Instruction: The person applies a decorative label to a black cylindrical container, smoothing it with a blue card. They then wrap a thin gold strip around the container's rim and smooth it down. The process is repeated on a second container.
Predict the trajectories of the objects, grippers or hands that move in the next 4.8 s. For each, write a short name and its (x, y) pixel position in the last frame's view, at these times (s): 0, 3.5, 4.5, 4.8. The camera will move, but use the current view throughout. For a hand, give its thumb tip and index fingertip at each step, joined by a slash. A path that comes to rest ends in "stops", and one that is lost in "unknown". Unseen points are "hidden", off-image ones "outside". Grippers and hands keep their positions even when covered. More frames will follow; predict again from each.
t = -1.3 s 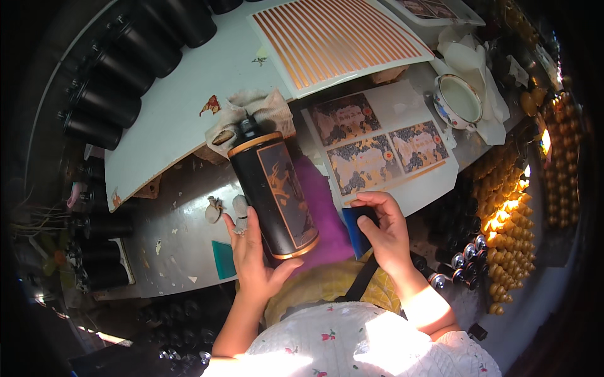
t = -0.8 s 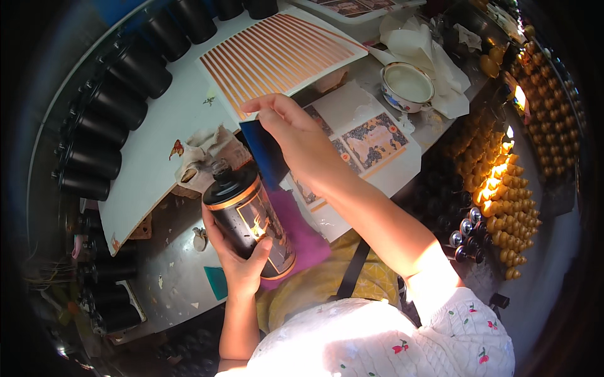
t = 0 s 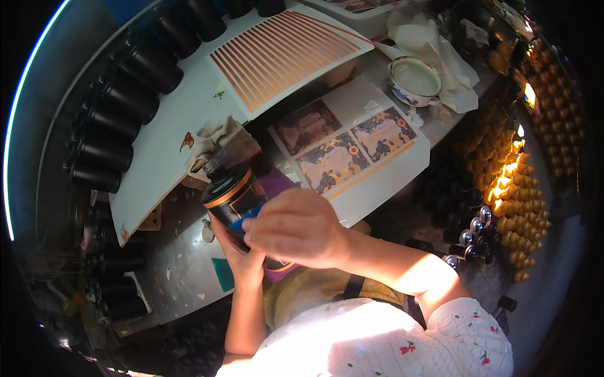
black labelled bottle with gold rims: (242, 209) (489, 268) (497, 266) hidden
black labelled bottle with gold rims: hidden (398, 252) (462, 280) hidden
blue squeegee card: (247, 222) (480, 274) (458, 286) hidden
left hand: (263, 230)/(216, 197) (292, 175)/(255, 133) (303, 189)/(253, 141) (224, 197)/(205, 173)
right hand: (262, 249)/(252, 237) (490, 269)/(494, 273) (470, 277)/(470, 283) (474, 266)/(479, 267)

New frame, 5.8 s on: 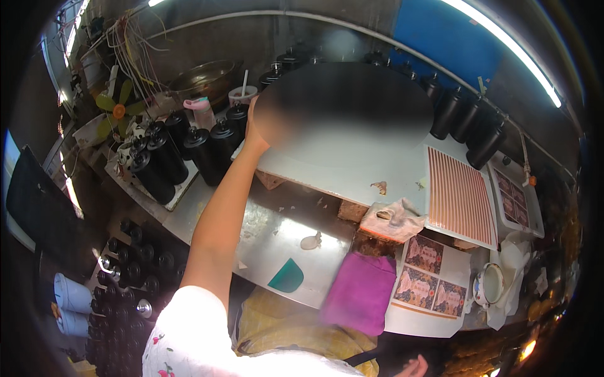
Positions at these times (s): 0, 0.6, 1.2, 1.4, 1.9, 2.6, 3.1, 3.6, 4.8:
black cylindrical bottle: hidden (378, 264) (371, 266) (368, 264) (361, 264) (355, 263) (357, 262) (366, 265) (403, 274)
blue squeegee card: hidden hidden (423, 345) (444, 327) (428, 280) (421, 265) (415, 257) hidden (476, 298)
dark and gold decorative label: (424, 254) (424, 254) (424, 254) (424, 254) (424, 254) (414, 246) (413, 248) (432, 250) (465, 285)
left hand: (286, 120)/(263, 98) (381, 281)/(360, 238) (358, 308)/(356, 254) (355, 306)/(357, 253) (350, 310)/(349, 252) (343, 308)/(343, 251) (348, 309)/(342, 251) (354, 314)/(350, 253) (390, 285)/(391, 252)
right hand: (417, 369)/(419, 365) (384, 281)/(407, 252) (442, 326)/(446, 315) (461, 304)/(464, 296) (429, 258)/(441, 248) (414, 251)/(427, 234) (413, 240)/(424, 227) (439, 251)/(440, 246) (491, 270)/(492, 263)

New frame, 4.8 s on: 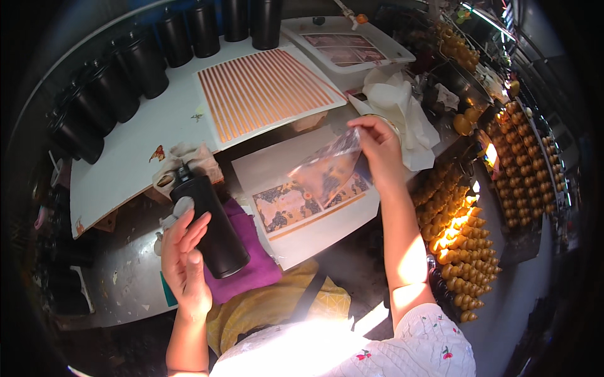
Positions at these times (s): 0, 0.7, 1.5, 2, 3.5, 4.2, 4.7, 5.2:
blue squeegee card: (362, 168) (363, 175) (291, 253) (243, 242) (260, 234) (272, 265) (275, 266) hidden
dark and gold decorative label: (328, 168) (335, 147) (240, 236) (195, 253) (198, 226) (208, 226) (211, 227) (198, 225)
left hand: (191, 254)/(189, 212) (245, 271)/(179, 224) (247, 276)/(184, 220) (198, 237)/(193, 235) (172, 221)/(188, 228) (210, 264)/(205, 269) (213, 265)/(208, 269) (222, 252)/(185, 208)
right hand: (357, 129)/(351, 122) (365, 139)/(362, 134) (278, 224)/(272, 221) (208, 217)/(208, 208) (236, 199)/(234, 199) (247, 245)/(254, 243) (248, 246)/(255, 244) (228, 233)/(217, 182)

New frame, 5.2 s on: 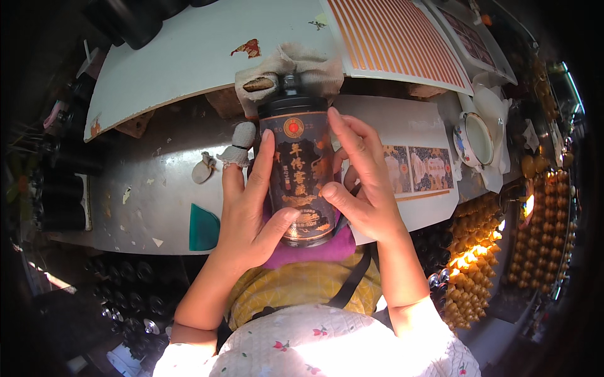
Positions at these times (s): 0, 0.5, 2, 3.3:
left hand: (302, 212)/(264, 136) (307, 202)/(257, 124) (279, 225)/(264, 167) (316, 237)/(261, 164)
right hand: (319, 189)/(333, 116) (314, 194)/(327, 115) (330, 222)/(339, 148) (333, 208)/(337, 178)

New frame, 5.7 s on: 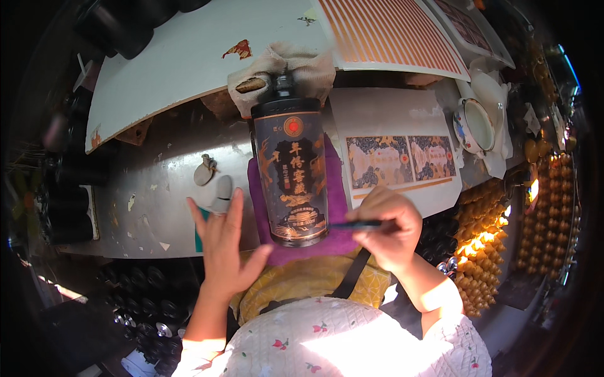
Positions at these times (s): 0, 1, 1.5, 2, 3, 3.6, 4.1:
blue squeegee card: (359, 225) (334, 190) (332, 191) (329, 139) (340, 143) (351, 154) (312, 217)
teal squeegee card: (201, 229) (279, 211) (246, 200) (272, 146) (247, 180) (244, 198) (240, 232)
left hand: (273, 247)/(237, 191) (302, 220)/(260, 183) (264, 200)/(229, 174) (293, 145)/(269, 109) (273, 174)/(245, 150) (270, 193)/(238, 167) (227, 190)/(237, 184)
right hand: (349, 236)/(364, 221) (321, 190)/(340, 162) (326, 189)/(349, 159) (327, 133)/(336, 101) (339, 138)/(355, 119) (346, 149)/(366, 129) (325, 226)/(321, 223)

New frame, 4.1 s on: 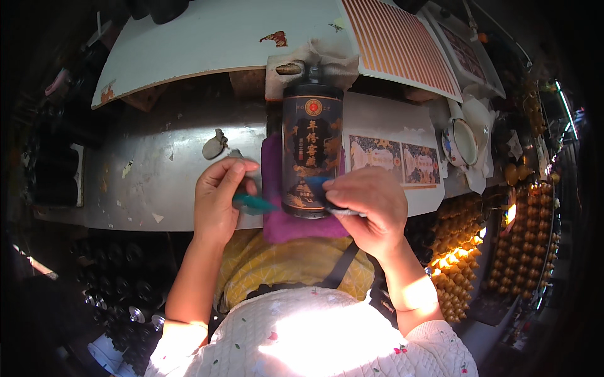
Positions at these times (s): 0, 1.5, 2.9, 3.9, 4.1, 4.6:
black cylindrical bottle: (311, 149) (311, 149) (296, 152) (316, 141) stops
blue squeegee card: (327, 192) (421, 210) (417, 236) (450, 104) (424, 126) (407, 154)
teal squeegee card: (253, 203) (268, 257) hidden (224, 143) stops
dark and gold decorative label: (311, 153) (311, 153) (294, 156) (317, 146) stops
thin gold strip: (412, 187) (412, 187) (408, 202) (410, 37) (367, 57) (345, 88)
left hand: (241, 163)/(250, 160) (280, 216)/(251, 165) (293, 225)/(253, 144) (359, 149)/(353, 116) (297, 127)/(287, 124) (277, 102)/(269, 108)
right hand: (333, 205)/(337, 195) (432, 192)/(420, 198) (441, 221)/(436, 221) (472, 48)/(424, 36) (417, 70)/(422, 53) (416, 107)/(419, 102)

